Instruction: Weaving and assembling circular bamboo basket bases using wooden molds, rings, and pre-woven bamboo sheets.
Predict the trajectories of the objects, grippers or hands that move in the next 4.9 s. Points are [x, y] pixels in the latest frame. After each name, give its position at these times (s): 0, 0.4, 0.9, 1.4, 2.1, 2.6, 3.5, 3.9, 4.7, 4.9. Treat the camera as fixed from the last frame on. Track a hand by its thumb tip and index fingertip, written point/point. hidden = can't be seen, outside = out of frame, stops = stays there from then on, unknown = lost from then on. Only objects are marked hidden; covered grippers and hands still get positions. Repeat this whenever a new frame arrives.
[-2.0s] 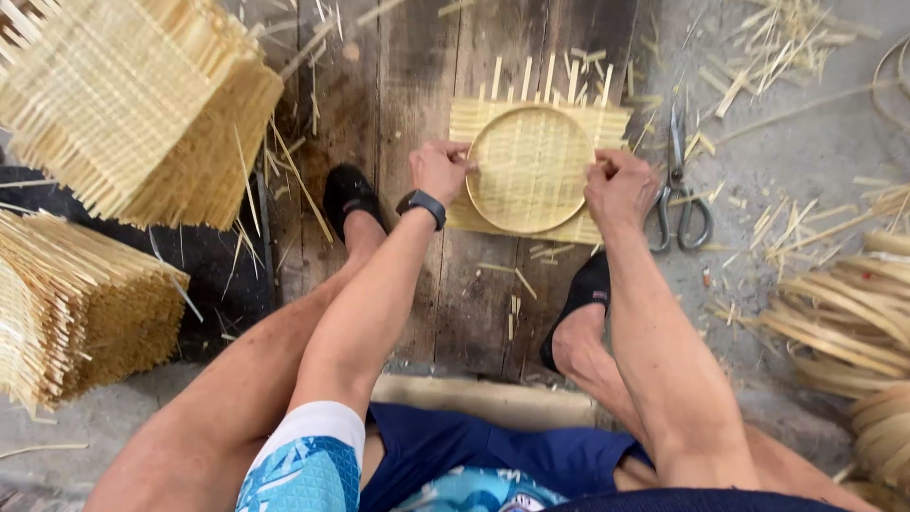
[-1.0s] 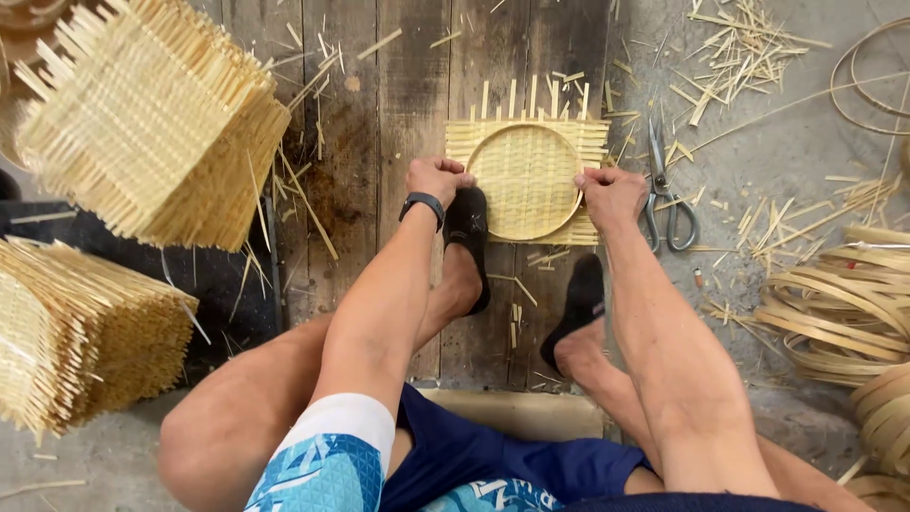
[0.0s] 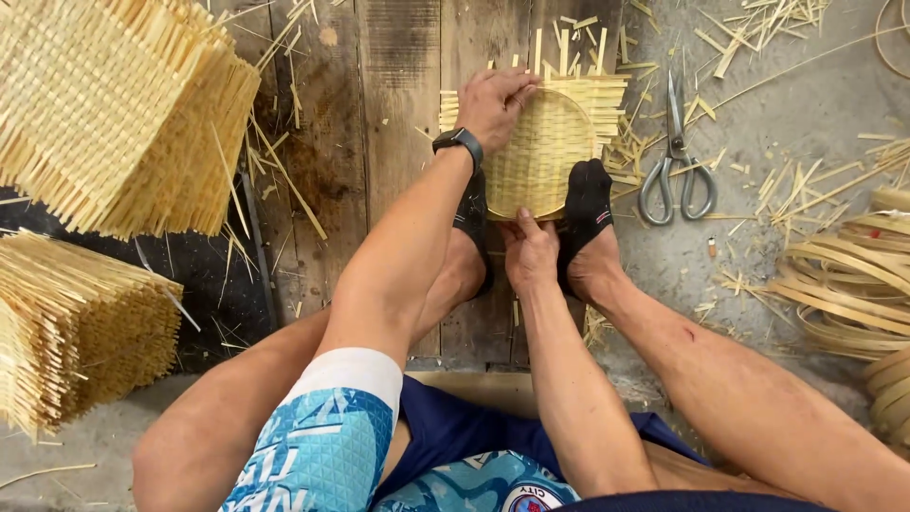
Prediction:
woven bamboo sheet: [537, 145] [540, 137] [536, 143] [518, 151] [554, 95] [518, 141] [544, 158] [549, 169] [551, 161] [550, 159]
bamboo ring: [535, 151] [536, 139] [532, 145] [518, 147] [553, 100] [551, 122] [549, 155] [554, 166] [557, 158] [556, 156]
round wooden mold: hidden hidden hidden hidden hidden [512, 143] [539, 160] [544, 173] [544, 166] [545, 164]
large metal scissors: [675, 154] [675, 154] [675, 154] [675, 154] [675, 154] [658, 168] [620, 151] [624, 159] [629, 151] [629, 161]
left hand: [533, 84]/[536, 75] [530, 73]/[532, 71] [519, 77]/[522, 75] [514, 80]/[516, 80] [537, 132]/[533, 101] [561, 155]/[510, 94] [555, 201]/[565, 128] [539, 210]/[583, 146] [571, 191]/[567, 116] [565, 195]/[576, 123]
right hand: [522, 208]/[526, 197] [513, 205]/[504, 224] [521, 207]/[523, 219] [533, 77]/[537, 78] [775, 173]/[780, 171] [640, 211]/[673, 188] [624, 184]/[656, 168] [630, 168]/[658, 158] [629, 173]/[663, 162] [649, 177]/[666, 180]

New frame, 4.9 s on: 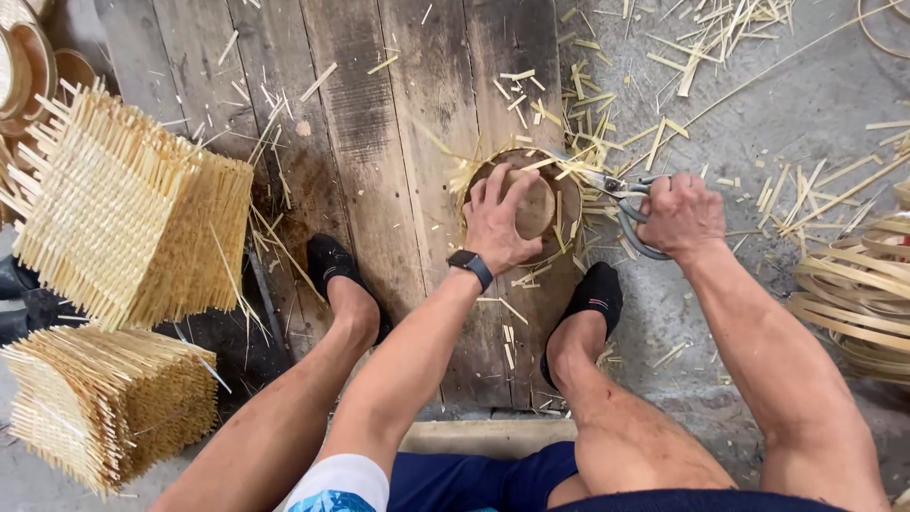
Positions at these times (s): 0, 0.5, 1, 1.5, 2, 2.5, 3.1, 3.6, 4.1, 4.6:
bamboo ring: [522, 206] [518, 205] [520, 205] [524, 213] [521, 211] [513, 214] [515, 220] [525, 219] [532, 217] [523, 231]
round wooden mold: [523, 208] [520, 205] [521, 206] [523, 212] [522, 211] [515, 214] [517, 223] [525, 222] [525, 222] [522, 232]
large metal scissors: [614, 191] [620, 192] [609, 189] [596, 190] [593, 187] [615, 194] [611, 201] [663, 184] stops
left hand: [540, 240]/[533, 173] [551, 239]/[523, 166] [548, 232]/[530, 167] [541, 251]/[544, 180] [543, 251]/[541, 178] [530, 260]/[544, 189] [502, 273]/[553, 220] [552, 167]/[539, 161] [500, 150]/[493, 155] [472, 217]/[468, 213]
right hand: [643, 201]/[664, 202] [634, 206]/[665, 200] [612, 203]/[653, 194] [605, 206]/[646, 194] [615, 210]/[639, 195] [636, 208]/[657, 210] [630, 214]/[656, 209] [576, 218]/[580, 205] [577, 231]/[587, 229] [580, 239]/[581, 242]

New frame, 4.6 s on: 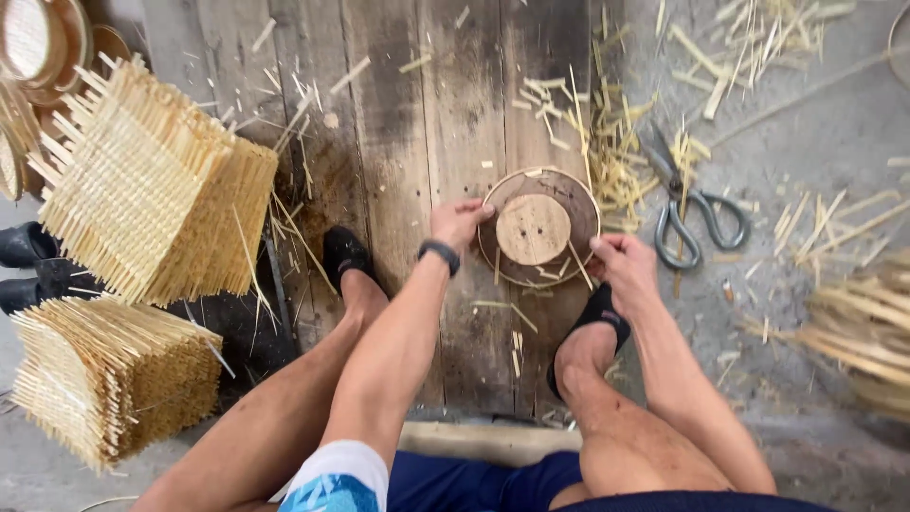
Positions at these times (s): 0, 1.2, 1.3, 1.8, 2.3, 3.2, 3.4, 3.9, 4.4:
woven bamboo sheet: hidden [518, 216] [498, 211] [471, 169] [306, 23] [314, 29] stops
bamboo ring: [537, 226] [518, 216] [498, 211] [471, 169] [306, 23] [314, 29] stops
round wooden mold: [536, 228] [568, 236] [604, 224] [649, 255] [632, 267] [543, 207] [534, 202] hidden hidden
woven bamboo sheet: hidden [130, 174] [130, 174] [130, 174] [130, 174] [110, 152] outside [528, 202] [525, 201]
left hand: [486, 208]/[482, 204] [473, 193]/[484, 188] [452, 181]/[458, 185] [497, 223]/[504, 204] [342, 87]/[344, 68] [138, 191]/[130, 180] [41, 178]/[60, 191] [508, 243]/[487, 208] [466, 209]/[459, 193]
right hand: [593, 239]/[593, 242] [582, 254]/[590, 222] [641, 251]/[624, 206] [684, 271]/[667, 224] [675, 286]/[661, 246] [586, 246]/[580, 237] [597, 226]/[593, 217] [583, 211]/[592, 195] [578, 210]/[597, 192]

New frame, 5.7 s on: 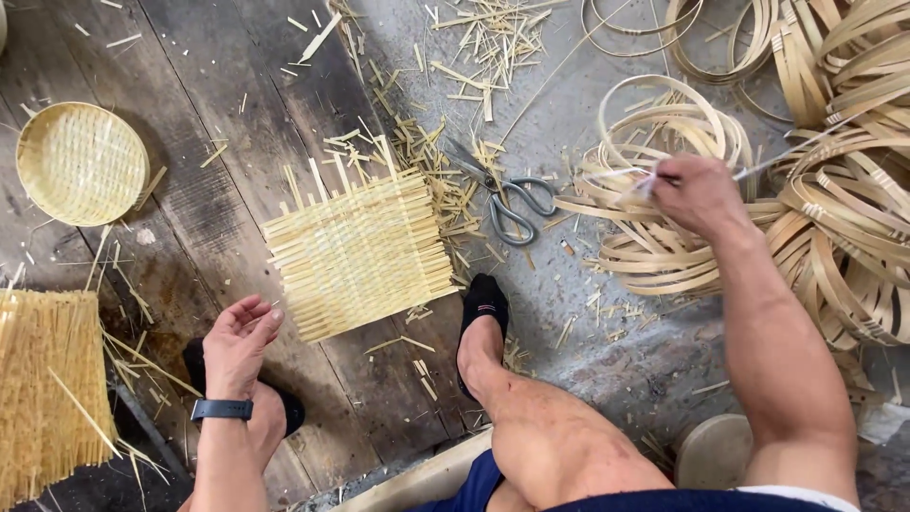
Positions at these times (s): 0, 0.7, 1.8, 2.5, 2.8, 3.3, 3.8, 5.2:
bamboo ring: hidden hidden [547, 173] [515, 333] [449, 401] [442, 400] [367, 303] [363, 267]
bundle of bamboo rings: [665, 199] [595, 174] [628, 259] stops
white plastic tie string: [768, 161] outside outside stops
left hand: [274, 314]/[258, 299] [307, 292]/[270, 266] [426, 313]/[413, 289] [487, 307]/[497, 287] [332, 289]/[402, 336] [304, 289]/[352, 345] [246, 281]/[273, 296] [311, 285]/[303, 282]
right hand: [653, 185]/[651, 186] [777, 450]/[772, 452] [595, 161]/[602, 158] [510, 316]/[537, 272] [409, 355]/[383, 350] [359, 335]/[351, 331] [383, 203]/[386, 230] [413, 247]/[418, 238]

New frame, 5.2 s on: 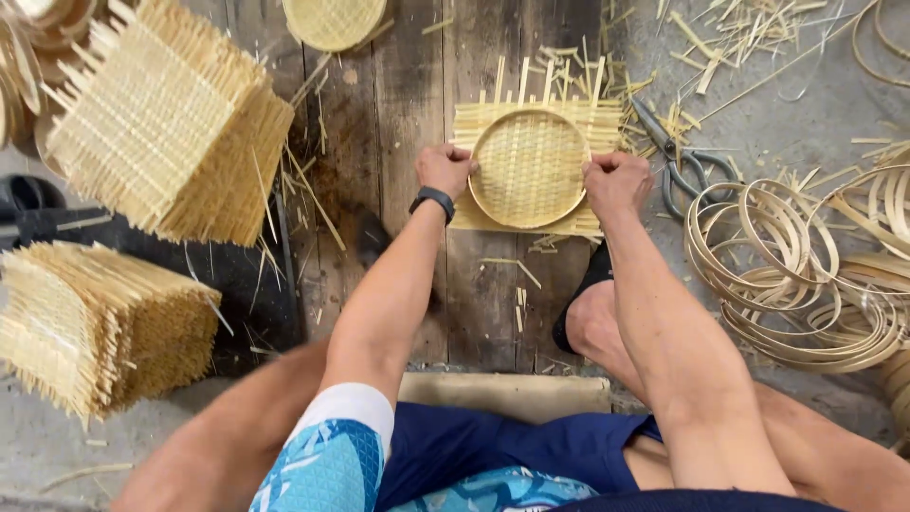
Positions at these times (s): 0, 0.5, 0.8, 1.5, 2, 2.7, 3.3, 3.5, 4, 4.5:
round wooden mold: hidden hidden hidden hidden hidden hidden [512, 161] [518, 173] [531, 149] [528, 156]
large metal scissors: [673, 154] [673, 154] [673, 154] [673, 154] [673, 154] [673, 154] [673, 154] [666, 165] [673, 157] [610, 171]
woven bamboo sheet: [535, 165] [535, 165] [535, 165] [546, 164] [553, 148] [538, 170] [517, 158] [521, 167] [537, 138] [532, 143]
bamboo ring: [529, 168] [536, 185] [530, 188] [537, 180] [536, 172] [534, 187] hidden hidden hidden hidden
left hand: [473, 165]/[468, 160] [482, 178]/[474, 169] [475, 175]/[466, 167] [533, 107]/[540, 104] [539, 104]/[540, 104] [535, 112]/[517, 116] [504, 229]/[525, 215] [516, 202]/[525, 149] [552, 196]/[561, 121] [555, 182]/[519, 117]
right hand: [588, 166]/[594, 161] [593, 177]/[599, 174] [588, 178]/[597, 174] [521, 228]/[518, 238] [537, 210]/[546, 228] [587, 85]/[582, 97] [631, 231]/[628, 226] [685, 209]/[690, 212] [654, 203]/[654, 196] [582, 201]/[594, 217]

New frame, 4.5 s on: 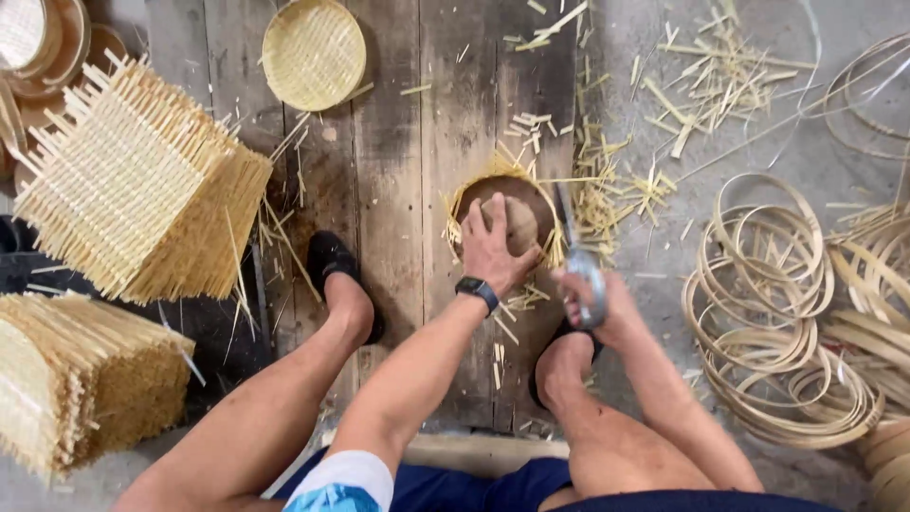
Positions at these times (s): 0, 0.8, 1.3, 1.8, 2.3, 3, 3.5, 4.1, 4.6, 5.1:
round wooden mold: [505, 222] [524, 234] [519, 238] [517, 239] [509, 245] [513, 242] [512, 238] [505, 220] [507, 247] [509, 243]
large metal scissors: [576, 256] [601, 235] [597, 233] [597, 242] [595, 245] [604, 255] [641, 260] [612, 218] [599, 235] [592, 261]
woven bamboo sheet: [503, 219] [522, 234] [516, 238] [514, 237] [508, 242] [512, 242] [511, 236] [503, 217] [506, 244] [508, 240]
bamboo ring: hidden [522, 234] [519, 240] [517, 240] [509, 246] [513, 243] [512, 238] [505, 220] [507, 247] [509, 243]
left hand: [532, 247]/[496, 186] [548, 269]/[538, 206] [522, 283]/[545, 224] [533, 272]/[526, 204] [521, 284]/[531, 214] [527, 280]/[532, 212] [502, 283]/[542, 226] [520, 267]/[499, 205] [524, 272]/[495, 219] [530, 269]/[497, 212]
right hand: [556, 270]/[568, 285] [601, 248]/[639, 237] [616, 252]/[629, 242] [614, 255]/[630, 256] [616, 256]/[628, 256] [612, 267]/[629, 268] [617, 279]/[632, 276] [596, 252]/[617, 261] [580, 261]/[600, 273] [571, 277]/[592, 282]

